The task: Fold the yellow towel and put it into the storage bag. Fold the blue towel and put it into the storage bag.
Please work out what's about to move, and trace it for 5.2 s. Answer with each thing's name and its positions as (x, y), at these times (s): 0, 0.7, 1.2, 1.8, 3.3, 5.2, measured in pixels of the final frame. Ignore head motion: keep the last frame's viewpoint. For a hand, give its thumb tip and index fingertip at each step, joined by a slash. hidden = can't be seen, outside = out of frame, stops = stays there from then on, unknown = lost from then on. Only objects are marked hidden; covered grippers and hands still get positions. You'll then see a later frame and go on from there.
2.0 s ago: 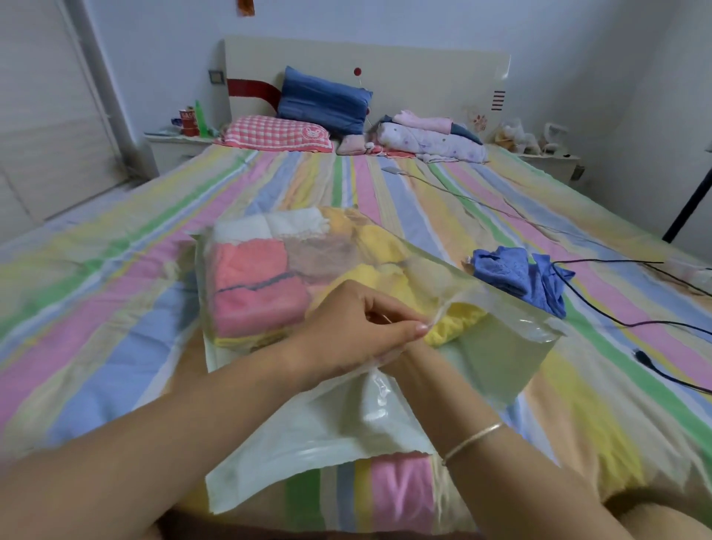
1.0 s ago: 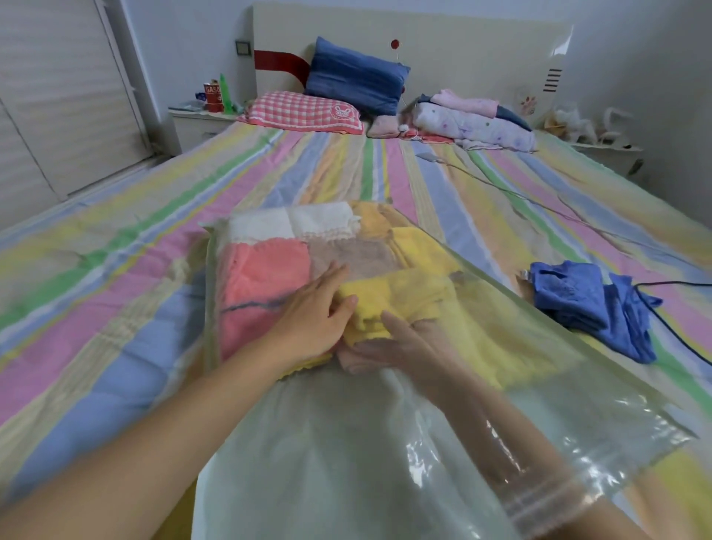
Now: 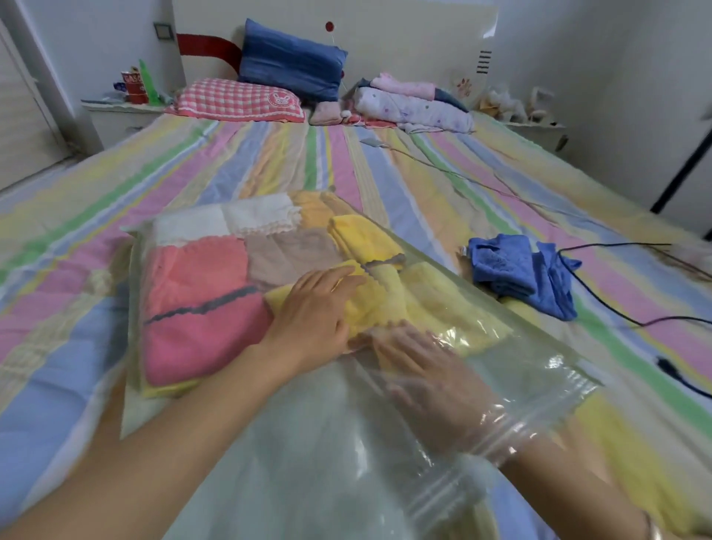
clear plastic storage bag: (317, 328) (317, 328) (317, 328) (317, 328) (317, 328) (326, 356)
blue patterned towel: (521, 273) (521, 273) (533, 264) (542, 269) (349, 403) hidden
left hand: (337, 321)/(362, 283) (449, 315)/(477, 326) (472, 275)/(488, 281) (518, 256)/(521, 258) (375, 405)/(374, 349) (401, 449)/(396, 451)
right hand: (384, 376)/(375, 347) (538, 309)/(515, 290) (513, 276)/(536, 241) (538, 306)/(571, 279) (359, 322)/(324, 367) unknown

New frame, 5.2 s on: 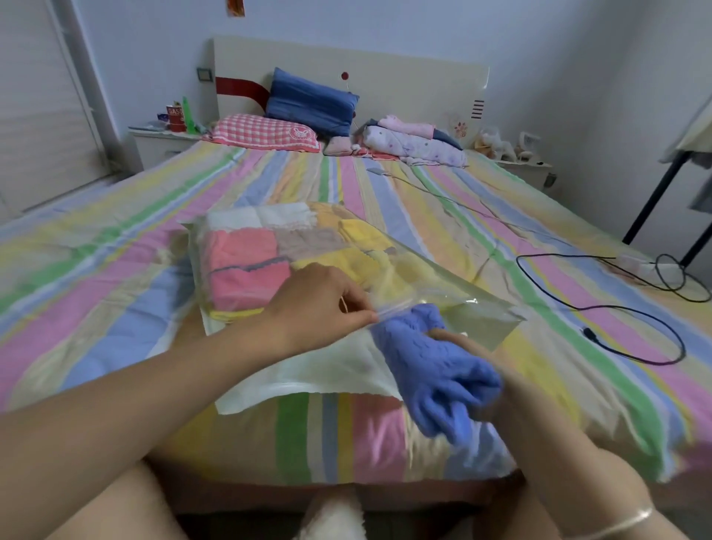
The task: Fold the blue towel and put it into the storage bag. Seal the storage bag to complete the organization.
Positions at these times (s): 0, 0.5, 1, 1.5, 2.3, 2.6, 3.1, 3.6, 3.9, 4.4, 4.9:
clear plastic storage bag: (334, 295) (336, 300) (336, 298) (341, 299) (341, 303) (339, 305) (329, 302) (315, 284) (314, 273) stops
blue patterned towel: hidden (303, 340) (278, 319) (256, 288) stops
left hand: (376, 313)/(374, 316) (240, 295)/(241, 296) (228, 325)/(218, 341) (244, 296)/(241, 303) (251, 319)/(245, 325) (242, 283)/(228, 299) (240, 258)/(222, 252) (253, 242)/(249, 221) (341, 293)/(333, 267) (394, 309)/(395, 299) (469, 327)/(475, 352)

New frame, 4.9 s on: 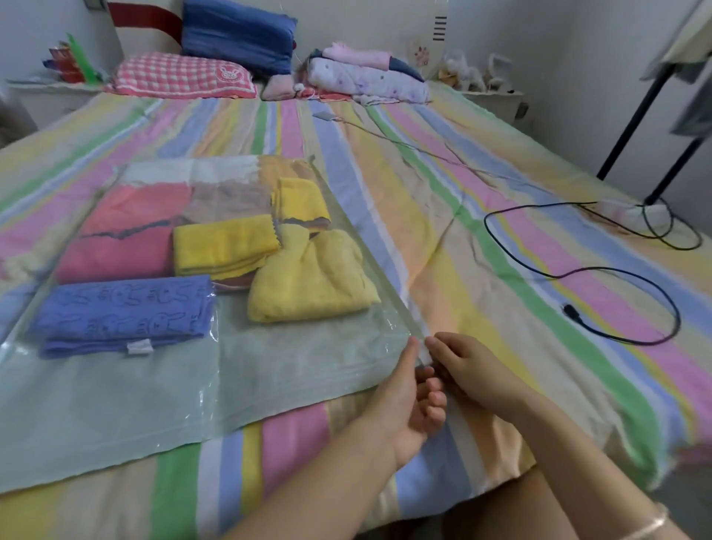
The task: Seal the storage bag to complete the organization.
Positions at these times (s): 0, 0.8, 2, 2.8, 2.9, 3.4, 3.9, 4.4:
left hand: (422, 335)/(430, 373) (427, 333)/(436, 362) (390, 362)/(379, 383) (381, 354)/(404, 372) (377, 356)/(392, 375) (310, 357)/(305, 386) (252, 382)/(241, 420) (250, 379)/(275, 387)
right hand: (425, 336)/(443, 363) (425, 333)/(432, 363) (426, 342)/(450, 360) (381, 350)/(372, 368) (383, 350)/(374, 366) (390, 347)/(401, 367) (394, 347)/(403, 367) (256, 373)/(249, 392)

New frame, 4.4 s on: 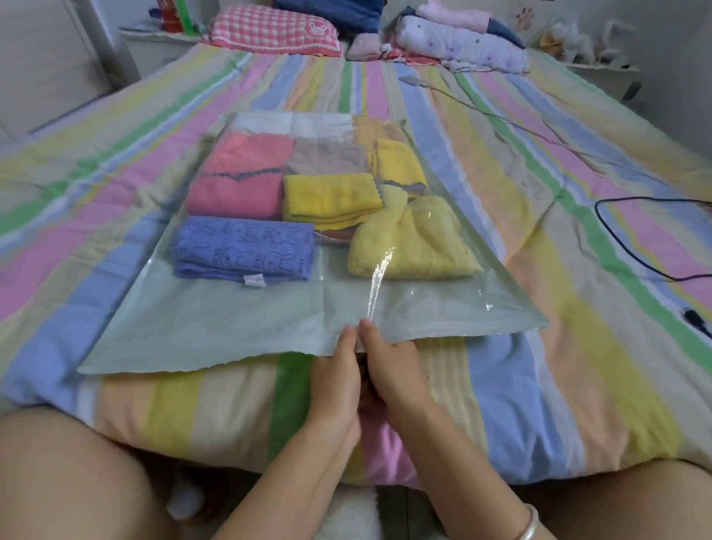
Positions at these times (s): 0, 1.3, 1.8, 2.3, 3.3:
clear plastic storage bag: (323, 234) (308, 236) (301, 237) (297, 239) (293, 239)
left hand: (354, 325)/(373, 337) (276, 332)/(290, 362) (234, 338)/(222, 373) (185, 343)/(161, 381) (143, 347)/(116, 383)
right hand: (359, 321)/(350, 337) (293, 331)/(286, 377) (301, 336)/(303, 380) (304, 335)/(305, 374) (213, 339)/(189, 364)

